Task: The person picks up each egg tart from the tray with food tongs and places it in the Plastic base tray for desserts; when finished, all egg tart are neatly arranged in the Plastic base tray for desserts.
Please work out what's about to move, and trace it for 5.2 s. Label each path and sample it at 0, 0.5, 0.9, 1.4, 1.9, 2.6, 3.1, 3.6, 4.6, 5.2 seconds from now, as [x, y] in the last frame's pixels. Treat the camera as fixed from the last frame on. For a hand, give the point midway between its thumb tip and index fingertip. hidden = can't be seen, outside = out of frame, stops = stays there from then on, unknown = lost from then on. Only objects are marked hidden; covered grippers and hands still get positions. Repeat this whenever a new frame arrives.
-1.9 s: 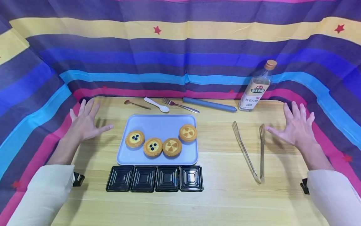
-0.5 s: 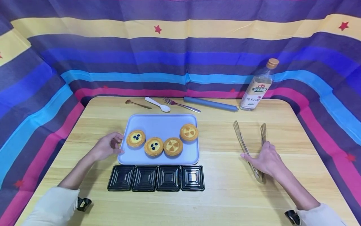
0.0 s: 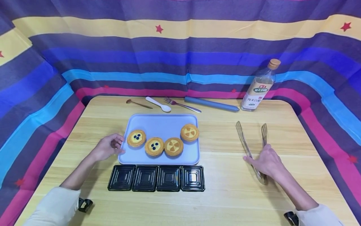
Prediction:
metal food tongs: [249, 151] [253, 149] [253, 145] [245, 143] [231, 140] [216, 145] [213, 145] [214, 144] [222, 150] [226, 169]
egg tart with triangle pattern: [190, 133] [190, 133] [190, 133] [190, 133] [190, 133] [190, 133] [190, 133] [189, 132] [195, 137] [196, 155]
right hand: [256, 158] [259, 155] [259, 150] [251, 144] [237, 138] [221, 142] [217, 141] [218, 141] [227, 146] [232, 165]

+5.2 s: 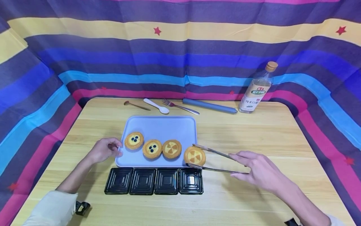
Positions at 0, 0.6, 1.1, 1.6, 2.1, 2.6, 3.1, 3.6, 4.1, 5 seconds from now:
metal food tongs: [225, 171] [223, 187] [223, 192] [223, 194] [221, 190] [214, 176] [206, 161] [200, 158] stops
egg tart with triangle pattern: [195, 157] [190, 173] [191, 178] stops
right hand: [231, 167] [228, 183] [228, 188] [228, 188] [225, 184] [219, 170] [210, 157] [204, 154] [204, 154] [207, 154]

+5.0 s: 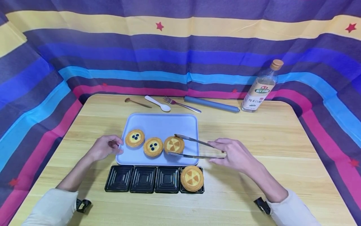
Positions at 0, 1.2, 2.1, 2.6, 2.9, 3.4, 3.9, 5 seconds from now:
metal food tongs: [204, 158] [201, 185] [201, 189] [201, 189] [198, 184] [188, 166] [182, 158] [181, 158]
egg tart with triangle pattern: [174, 146] [168, 172] [168, 177] stops
right hand: [209, 154] [208, 180] [206, 184] [205, 182] [202, 178] [192, 161] [185, 154] [183, 154]

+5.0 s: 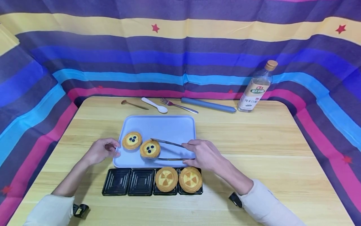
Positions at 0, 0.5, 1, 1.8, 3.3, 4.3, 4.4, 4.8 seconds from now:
metal food tongs: [179, 159] [177, 166] [172, 178] [174, 189] [174, 181] [160, 149] [159, 149] [157, 148]
egg tart with blueberries: [150, 149] [147, 156] [139, 168] [141, 180] stops
right hand: [181, 156] [181, 161] [177, 172] [178, 182] [178, 173] [164, 144] [163, 144] [160, 143]

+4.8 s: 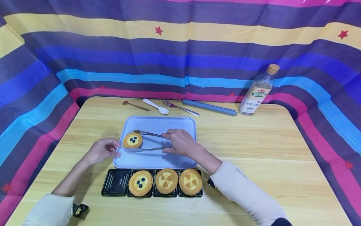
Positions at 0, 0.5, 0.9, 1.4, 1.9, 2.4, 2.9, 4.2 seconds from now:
metal food tongs: [157, 149] [158, 149] [162, 153] [162, 163] [157, 174] [151, 183] [149, 185] [149, 186]
egg tart with blueberries: [133, 141] [134, 141] [136, 145] [134, 155] [123, 168] [115, 179] [114, 181] [115, 182]
right hand: [161, 144] [161, 145] [166, 149] [166, 158] [159, 168] [151, 177] stops

